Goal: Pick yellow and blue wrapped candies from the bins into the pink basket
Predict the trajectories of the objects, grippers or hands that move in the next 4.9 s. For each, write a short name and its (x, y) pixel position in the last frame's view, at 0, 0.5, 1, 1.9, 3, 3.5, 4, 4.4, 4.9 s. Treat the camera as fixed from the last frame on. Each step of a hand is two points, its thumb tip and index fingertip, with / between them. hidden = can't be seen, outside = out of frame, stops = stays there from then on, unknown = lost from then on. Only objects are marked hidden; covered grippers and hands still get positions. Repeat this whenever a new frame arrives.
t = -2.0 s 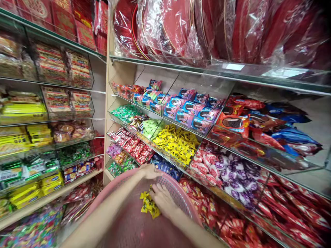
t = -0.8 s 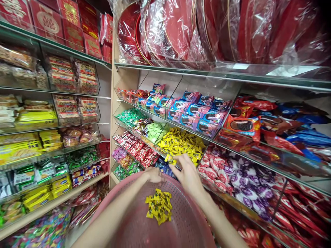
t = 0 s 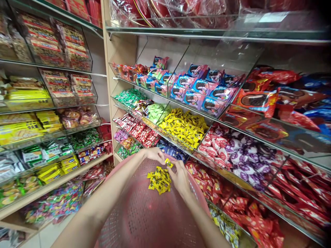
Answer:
pink plastic basket: (153, 207) (153, 208) (152, 207) (152, 207) (155, 198) (154, 195) (154, 201) stops
yellow wrapped candy: hidden hidden hidden hidden hidden (175, 127) (168, 162) (169, 163) (170, 164)
left hand: (165, 166)/(165, 164) (164, 167)/(163, 165) (167, 165)/(164, 164) (168, 165)/(162, 164) (169, 166)/(164, 163) (168, 165)/(164, 163) (165, 157)/(163, 161) (166, 162)/(165, 162) (166, 160)/(165, 162)
right hand: (170, 167)/(170, 163) (169, 169)/(168, 165) (171, 172)/(170, 168) (170, 187)/(169, 181) (173, 131)/(172, 130) (177, 125)/(175, 128) (175, 163)/(176, 168) stops

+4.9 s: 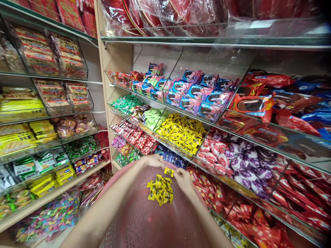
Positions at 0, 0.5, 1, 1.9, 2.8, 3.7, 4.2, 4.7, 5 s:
pink plastic basket: (153, 211) (152, 211) (153, 206) (152, 207) (153, 215) (153, 219) (153, 218) (153, 214) (154, 211)
yellow wrapped candy: (169, 172) (168, 183) hidden hidden hidden hidden hidden hidden hidden
yellow wrapped candy: hidden hidden hidden (163, 160) (166, 169) (164, 178) (165, 185) hidden hidden
left hand: (165, 168)/(164, 170) (166, 166)/(165, 169) (167, 168)/(163, 169) (163, 169)/(162, 169) (165, 175)/(161, 171) (161, 173)/(165, 170) (161, 174)/(164, 172) stops
right hand: (174, 173)/(175, 177) (172, 185)/(172, 190) (176, 148)/(175, 152) (169, 157)/(169, 160) (170, 167)/(170, 167) (166, 178)/(168, 180) (169, 190)/(167, 190) (173, 191)/(166, 189) (176, 150)/(173, 150)

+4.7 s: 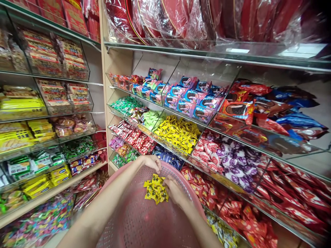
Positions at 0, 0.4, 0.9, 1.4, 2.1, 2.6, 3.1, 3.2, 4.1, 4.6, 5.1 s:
yellow wrapped candy: hidden hidden hidden (158, 161) (161, 165) (162, 167) (159, 175) (159, 175) hidden hidden hidden
right hand: (169, 189)/(163, 187) (173, 149)/(171, 150) (173, 144)/(175, 145) (162, 157)/(162, 157) (164, 168)/(165, 167) (166, 169)/(167, 169) (161, 175)/(162, 177) (162, 177)/(162, 179) (173, 140)/(172, 138) (171, 144)/(173, 143) (169, 166)/(170, 168)

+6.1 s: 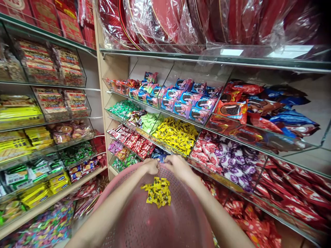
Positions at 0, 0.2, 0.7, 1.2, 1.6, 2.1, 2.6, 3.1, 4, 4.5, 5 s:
pink plastic basket: (152, 214) (151, 211) (151, 206) (151, 214) (150, 216) (151, 214) (150, 209) (149, 208) (148, 207) (149, 213) hidden
yellow wrapped candy: hidden hidden (163, 133) (155, 179) (150, 182) hidden hidden hidden hidden hidden hidden
yellow wrapped candy: hidden hidden hidden hidden hidden hidden hidden hidden (165, 141) (162, 156) (159, 171)
right hand: (165, 165)/(165, 166) (170, 142)/(168, 142) (163, 134)/(161, 135) (155, 174)/(156, 176) (153, 179)/(152, 182) (161, 156)/(161, 160) (157, 144)/(160, 141) (161, 145)/(163, 141) (163, 144)/(163, 141) (158, 155)/(156, 153) (162, 168)/(163, 170)

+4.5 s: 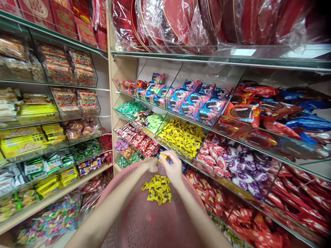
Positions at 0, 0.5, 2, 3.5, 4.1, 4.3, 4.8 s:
pink plastic basket: (153, 211) hidden (154, 223) (156, 214) (154, 209) (152, 208) (153, 213)
yellow wrapped candy: (167, 156) (163, 170) (163, 178) hidden hidden hidden hidden
yellow wrapped candy: hidden hidden hidden hidden hidden (177, 140) (163, 172)
right hand: (164, 155)/(162, 153) (167, 168)/(167, 170) (168, 180)/(167, 183) (145, 198)/(147, 198) (176, 142)/(177, 141) (178, 140)/(177, 143) (166, 174)/(167, 179)

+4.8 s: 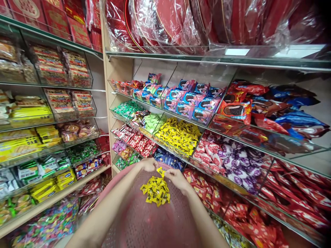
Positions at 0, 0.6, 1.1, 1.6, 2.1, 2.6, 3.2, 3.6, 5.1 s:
pink plastic basket: (152, 212) (152, 214) (153, 217) (153, 221) (154, 216) (154, 209) (155, 212) (155, 214) (154, 211)
left hand: (154, 171)/(158, 171) (159, 172)/(160, 172) (160, 171)/(160, 171) (165, 170)/(160, 172) stops
right hand: (164, 173)/(165, 178) (163, 178)/(163, 181) (165, 177)/(165, 181) (162, 191)/(161, 196) (162, 183)/(165, 189) (186, 145)/(185, 150) (189, 145)/(188, 149) (169, 173)/(167, 173) (165, 185)/(163, 188)

